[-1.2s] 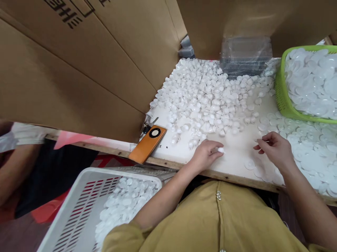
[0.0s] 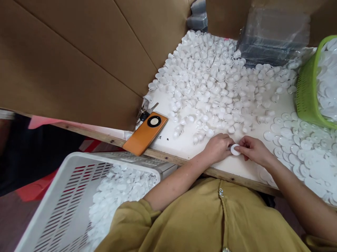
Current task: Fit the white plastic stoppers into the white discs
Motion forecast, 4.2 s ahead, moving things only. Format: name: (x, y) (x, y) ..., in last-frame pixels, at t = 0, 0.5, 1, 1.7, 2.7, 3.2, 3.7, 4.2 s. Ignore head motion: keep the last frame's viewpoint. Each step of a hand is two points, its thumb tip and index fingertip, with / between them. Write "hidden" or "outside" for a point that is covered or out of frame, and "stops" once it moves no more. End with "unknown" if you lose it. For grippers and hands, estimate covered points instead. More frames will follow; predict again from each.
white plastic disc: (235, 149) (235, 145) (182, 165) hidden hidden hidden hidden hidden
white plastic disc: hidden hidden hidden hidden (240, 150) (235, 145) (235, 147) hidden
left hand: (235, 152)/(233, 147) (236, 152)/(233, 145) (184, 171)/(186, 165) (210, 136)/(213, 133) (238, 153)/(235, 147) (238, 154)/(234, 148) (236, 153)/(234, 148) (124, 181)/(120, 178)
right hand: (234, 147)/(240, 148) (233, 147)/(240, 146) (262, 137)/(262, 137) (267, 142)/(268, 139) (239, 149)/(242, 149) (233, 147)/(239, 146) (238, 145)/(242, 145) (277, 142)/(281, 140)

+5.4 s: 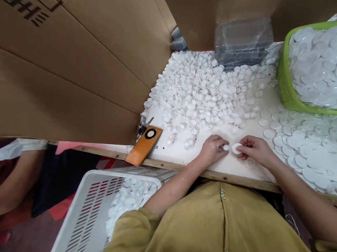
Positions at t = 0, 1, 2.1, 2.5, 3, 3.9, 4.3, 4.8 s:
white plastic disc: (237, 148) (225, 144) hidden hidden hidden hidden hidden hidden
white plastic disc: hidden hidden (260, 135) (252, 145) (227, 153) (225, 153) (225, 154) (213, 151)
white plastic stopper: hidden hidden hidden (193, 145) hidden hidden hidden (214, 147)
left hand: (227, 151)/(229, 145) (226, 151)/(224, 143) (173, 155)/(170, 147) (198, 150)/(198, 142) (228, 160)/(226, 153) (231, 164)/(226, 153) (231, 162)/(226, 153) (215, 154)/(212, 149)
right hand: (234, 147)/(239, 147) (224, 147)/(227, 144) (257, 134)/(261, 132) (250, 144)/(253, 144) (225, 151)/(230, 153) (224, 156)/(229, 154) (225, 156)/(229, 153) (225, 156)/(227, 146)

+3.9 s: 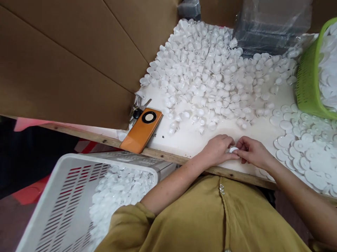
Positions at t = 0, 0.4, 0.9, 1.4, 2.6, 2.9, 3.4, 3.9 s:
white plastic disc: (233, 149) (233, 150) (225, 147) (241, 160) hidden hidden hidden hidden
white plastic stopper: hidden hidden (226, 143) (243, 154) hidden hidden hidden hidden
white plastic disc: hidden hidden hidden hidden (267, 152) (267, 145) (252, 144) (245, 143)
left hand: (239, 161)/(234, 148) (239, 158)/(234, 149) (228, 150)/(224, 144) (238, 159)/(247, 153) (115, 191)/(111, 186) (206, 140)/(206, 132) (245, 150)/(246, 142) (239, 147)/(239, 142)
right hand: (233, 152)/(237, 150) (233, 152)/(237, 150) (239, 153)/(239, 143) (245, 157)/(243, 151) (264, 154)/(266, 148) (266, 148)/(262, 144) (252, 145)/(250, 142) (244, 141)/(244, 141)

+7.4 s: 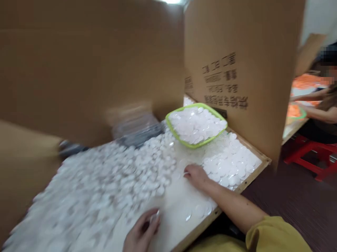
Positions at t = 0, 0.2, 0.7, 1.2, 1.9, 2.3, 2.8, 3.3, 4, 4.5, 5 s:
white plastic disc: hidden hidden (175, 205) (165, 212) (164, 217) (163, 219) (161, 224) (160, 225) (151, 222) (150, 221) (146, 224)
white plastic stopper: hidden (163, 212) (159, 219) (159, 222) hidden hidden hidden hidden (154, 221) (152, 225) (148, 228)
right hand: (187, 175)/(186, 173) (189, 176)/(187, 176) (174, 202)/(176, 201) (162, 215)/(165, 210) (165, 213)/(167, 212) (164, 215)/(165, 217) (162, 218)/(163, 219) (165, 225)/(165, 223) (154, 225)/(154, 219) (156, 225)/(152, 217) (153, 232)/(151, 221)

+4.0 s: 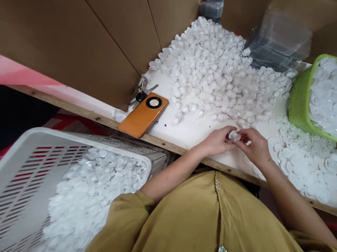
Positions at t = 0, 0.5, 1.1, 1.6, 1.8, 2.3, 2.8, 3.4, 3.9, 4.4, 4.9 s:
white plastic disc: (234, 135) (244, 137) (239, 135) hidden hidden hidden hidden hidden hidden hidden hidden
white plastic stopper: (237, 137) (243, 141) (239, 139) hidden hidden hidden hidden hidden hidden hidden hidden
white plastic disc: hidden hidden hidden hidden hidden (255, 135) (246, 142) (233, 141) (231, 138) hidden hidden
white plastic stopper: hidden hidden hidden hidden hidden (220, 120) (230, 141) hidden hidden hidden hidden
left hand: (236, 146)/(237, 133) (244, 144)/(246, 136) (244, 143)/(240, 138) (93, 172)/(83, 173) (151, 143)/(149, 142) (217, 124)/(219, 119) (229, 144)/(230, 141) (232, 147)/(231, 142) (233, 146)/(230, 140) (99, 174)/(92, 169) (229, 126)/(233, 120)
right hand: (236, 139)/(237, 135) (245, 144)/(244, 135) (239, 145)/(240, 137) (271, 141)/(271, 143) (273, 138)/(271, 142) (254, 135)/(251, 136) (246, 141)/(244, 140) (230, 139)/(237, 140) (229, 139)/(235, 138) (272, 148)/(278, 147) (270, 144)/(274, 145)

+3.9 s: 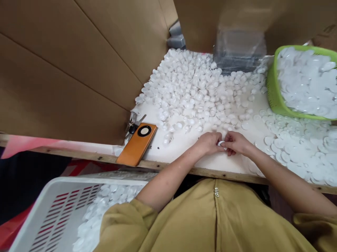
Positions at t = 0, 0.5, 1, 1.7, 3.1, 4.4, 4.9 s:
white plastic disc: hidden (271, 140) (262, 139) (225, 144) hidden hidden hidden
left hand: (225, 150)/(221, 145) (107, 208)/(101, 205) (216, 133)/(218, 126) (223, 148)/(218, 146) unknown
right hand: (219, 145)/(225, 142) (266, 142)/(272, 139) (260, 139)/(264, 139) (223, 143)/(227, 143) (277, 131)/(279, 124) (222, 143)/(222, 140) (217, 142)/(222, 142)

